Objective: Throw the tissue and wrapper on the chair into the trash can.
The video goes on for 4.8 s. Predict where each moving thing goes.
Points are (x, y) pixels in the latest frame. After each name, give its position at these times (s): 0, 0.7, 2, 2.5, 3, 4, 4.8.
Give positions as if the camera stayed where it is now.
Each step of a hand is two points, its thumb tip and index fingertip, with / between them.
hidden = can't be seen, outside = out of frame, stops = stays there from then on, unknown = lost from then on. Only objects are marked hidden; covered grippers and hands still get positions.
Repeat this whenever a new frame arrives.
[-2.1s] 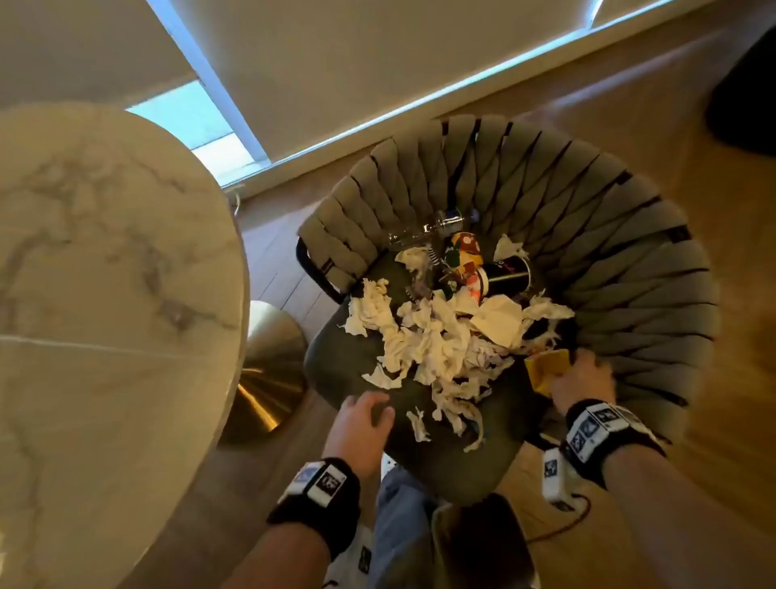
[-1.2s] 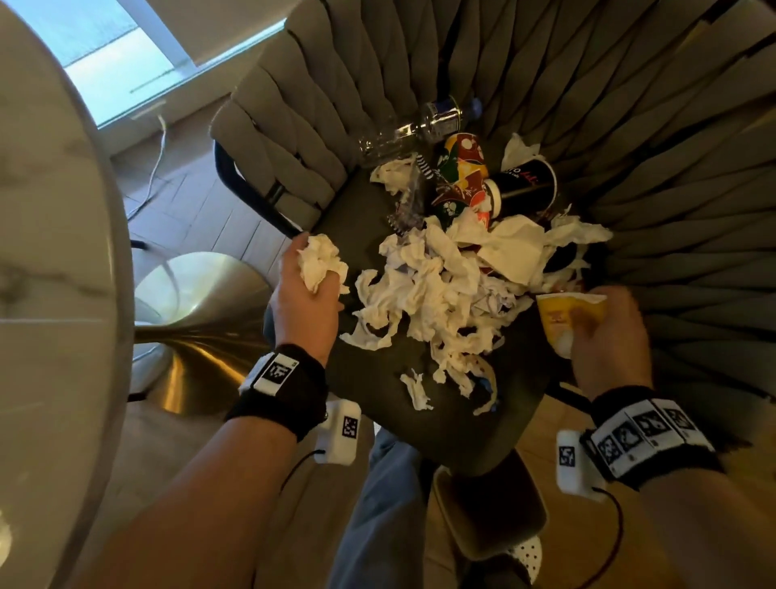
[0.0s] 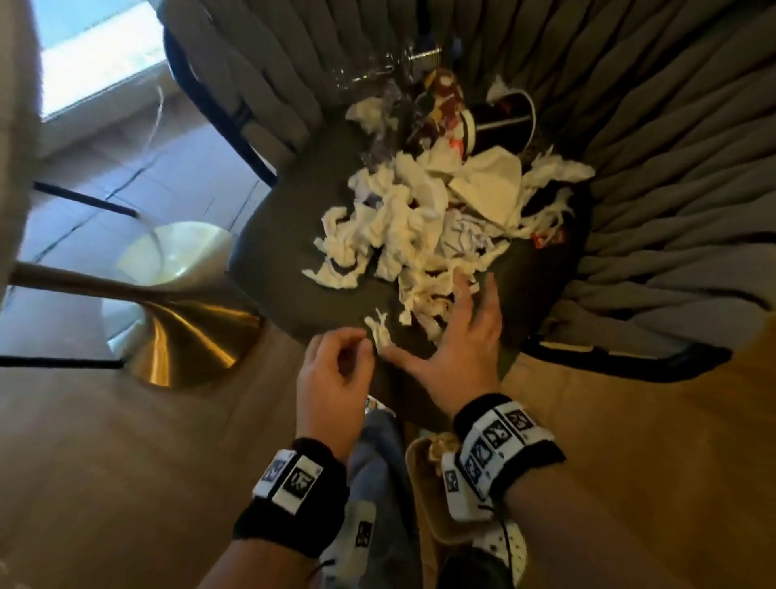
large bunch of tissues: (386, 225) (369, 212) (469, 499) (464, 470) hidden hidden hidden
twisted tissue shreds: (430, 298) (444, 279) (508, 484) hidden hidden hidden hidden
white plastic knife: hidden (417, 326) (417, 326) (417, 326) (406, 360) (431, 283) (498, 463)
crumpled paper ball: (467, 236) (467, 236) (467, 236) (467, 236) (467, 236) (427, 246) (509, 514)
tissue strip with dark wrapper: hidden hidden (397, 242) (397, 242) (397, 242) (375, 225) (470, 486)
left hand: (368, 345)/(365, 331) (353, 209)/(343, 179) (445, 481)/(447, 466) (439, 462)/(442, 463) (383, 285)/(384, 298) (357, 205)/(364, 199) (462, 492)/(460, 479)
right hand: (386, 348)/(458, 271) (452, 288)/(434, 244) (495, 479)/(498, 485) (493, 449)/(489, 456) (414, 372)/(421, 338) (413, 243)/(436, 236) (491, 508)/(510, 508)

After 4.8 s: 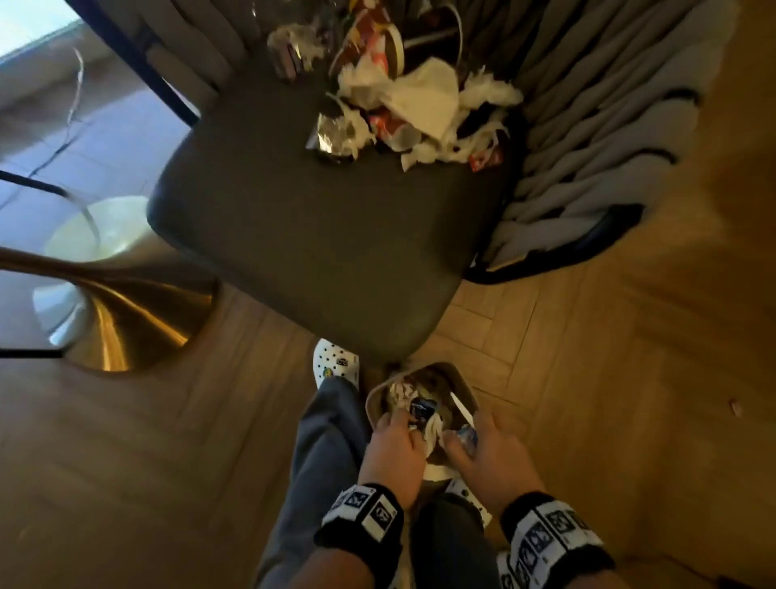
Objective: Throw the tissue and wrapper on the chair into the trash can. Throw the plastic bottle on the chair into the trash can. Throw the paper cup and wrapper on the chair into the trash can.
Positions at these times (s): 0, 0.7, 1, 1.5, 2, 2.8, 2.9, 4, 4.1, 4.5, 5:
clear plastic bottle: outside outside outside outside outside (371, 338) (396, 424) (412, 401) stops
flat white napkin: (423, 96) (423, 96) (423, 96) (402, 125) (412, 106) (464, 395) (477, 442) hidden hidden hidden hidden
silver foil wrapper with tissue: (338, 134) (338, 134) (338, 134) (338, 134) (338, 134) (338, 134) (338, 134) (338, 134) (338, 134) (353, 129) (289, 124)
torn tissue with red wrapper: (485, 119) (485, 119) (485, 119) (485, 119) (485, 119) (485, 119) (485, 119) (485, 119) (485, 119) (454, 139) (449, 147)
twisted tissue strip: hidden hidden hidden hidden hidden (423, 152) (423, 152) (423, 152) (423, 152) (423, 152) (403, 156)
left hand: (416, 425)/(416, 415) (404, 389)/(406, 397) (356, 218)/(358, 240) (330, 65)/outside (295, 45)/(273, 0) (397, 423)/(342, 341) (418, 518)/(379, 431) (358, 249)/(364, 256) (350, 187)/(343, 171) (368, 140)/(332, 62) (282, 112)/(282, 110)
right hand: (444, 434)/(464, 434) (442, 363)/(442, 371) (424, 121)/(446, 120) (416, 99)/(424, 88) (433, 81)/(440, 67) (489, 374)/(487, 359) (502, 430)/(499, 414) (431, 174)/(444, 161) (424, 136)/(475, 101) (416, 129)/(468, 111) (436, 118)/(456, 134)

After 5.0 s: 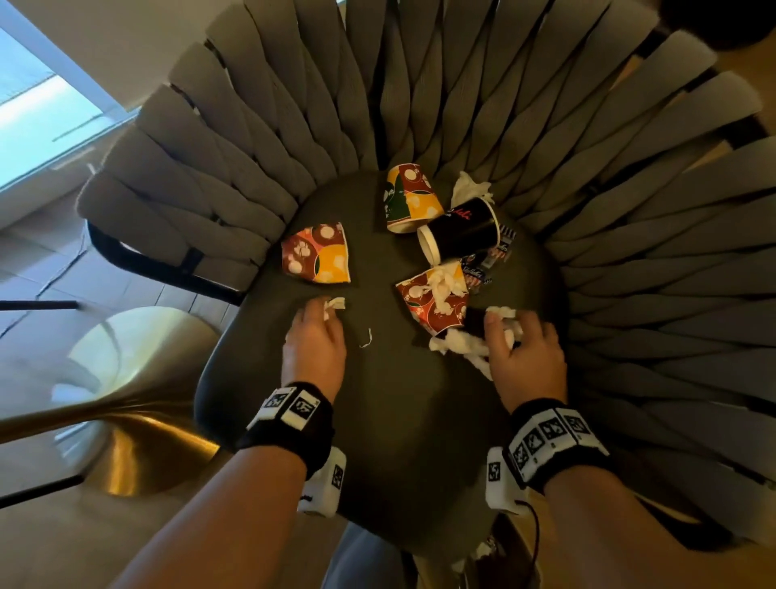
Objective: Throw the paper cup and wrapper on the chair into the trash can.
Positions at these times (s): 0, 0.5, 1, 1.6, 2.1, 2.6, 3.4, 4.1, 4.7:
silver foil wrapper with tissue: (332, 306) (433, 522) (460, 566) hidden hidden hidden hidden hidden hidden
torn tissue with red wrapper: (500, 333) (535, 527) (500, 582) outside hidden hidden hidden hidden hidden
twisted tissue strip: (455, 345) (470, 365) (470, 365) (470, 365) (479, 351) (458, 291) (511, 404) (508, 551) hidden
red and yellow paper cup: (316, 254) (316, 254) (316, 254) (316, 254) (324, 252) (385, 210) (365, 307) (460, 568) outside
red, yellow and green paper cup: (410, 198) (410, 198) (410, 198) (410, 198) (410, 198) (412, 190) (372, 333) (464, 566) hidden
crushed red patterned paper cup: (434, 298) (434, 298) (434, 298) (434, 298) (434, 298) (430, 308) (477, 427) (506, 588) outside
left hand: (330, 311)/(327, 299) (442, 518)/(445, 545) (469, 574)/(462, 568) (466, 570)/outside (338, 248)/(286, 226) (396, 188)/(378, 210) (370, 297)/(363, 311) outside/(462, 570) outside/(467, 587)
right hand: (491, 321)/(506, 320) (566, 508)/(545, 484) (505, 565)/(517, 554) (527, 533)/(517, 540) (485, 366)/(480, 350) (436, 292)/(459, 302) (482, 412)/(487, 397) (506, 573)/(519, 564) (514, 566)/(513, 552)

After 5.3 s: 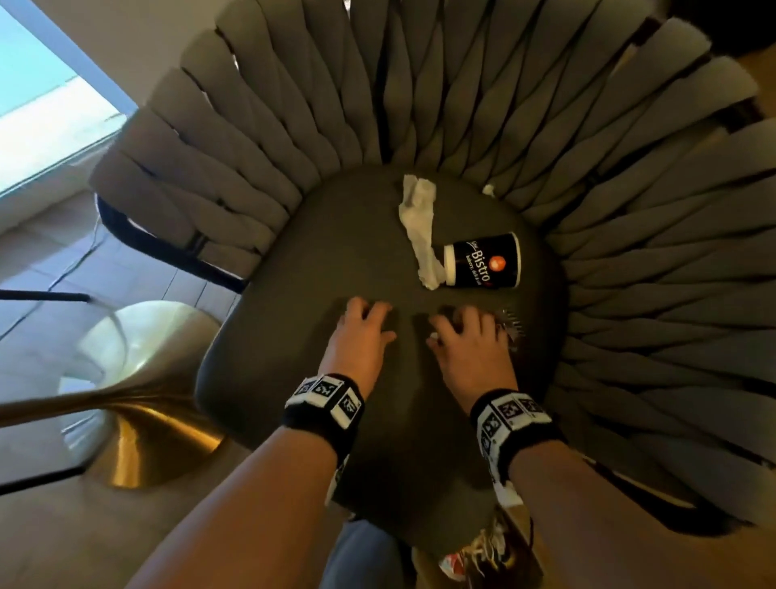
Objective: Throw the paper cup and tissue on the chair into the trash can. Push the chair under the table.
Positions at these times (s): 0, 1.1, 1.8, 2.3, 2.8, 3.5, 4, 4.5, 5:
black Bistro paper cup: (483, 261) (478, 372) (476, 562) (474, 530) stops
clear printed wrapper: (491, 325) hidden (533, 557) (502, 563) (502, 581) hidden hidden hidden hidden
long white tissue: (420, 227) (415, 391) (454, 550) (458, 559) stops
left hand: (393, 332)/(390, 304) (409, 372)/(413, 372) (459, 573)/(453, 547) (445, 587)/(443, 576) unknown
right hand: (433, 346)/(437, 324) (509, 356)/(515, 366) (481, 566)/(484, 556) (481, 574)/(487, 545) unknown

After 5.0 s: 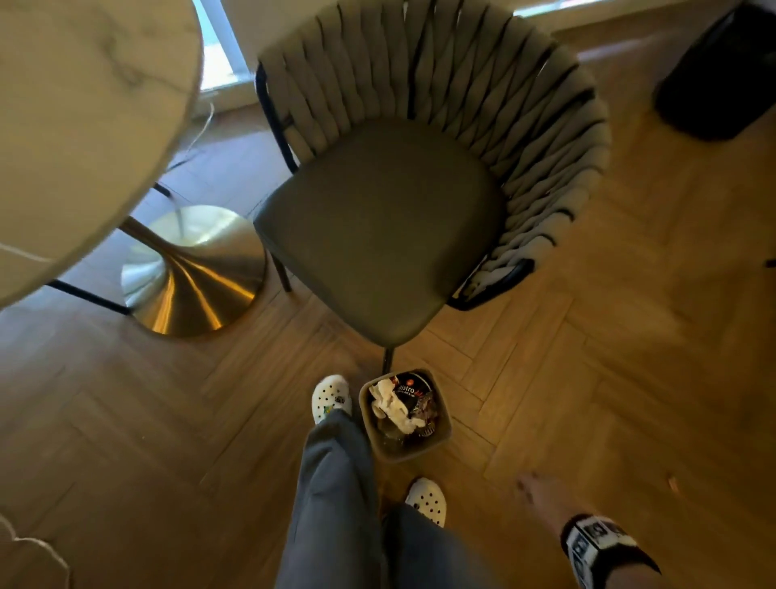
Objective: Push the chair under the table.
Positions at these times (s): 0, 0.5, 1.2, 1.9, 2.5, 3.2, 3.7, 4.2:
grey woven chair: (418, 182) (418, 182) (418, 182) (418, 182) (398, 204) (388, 224) (369, 219) (348, 239)

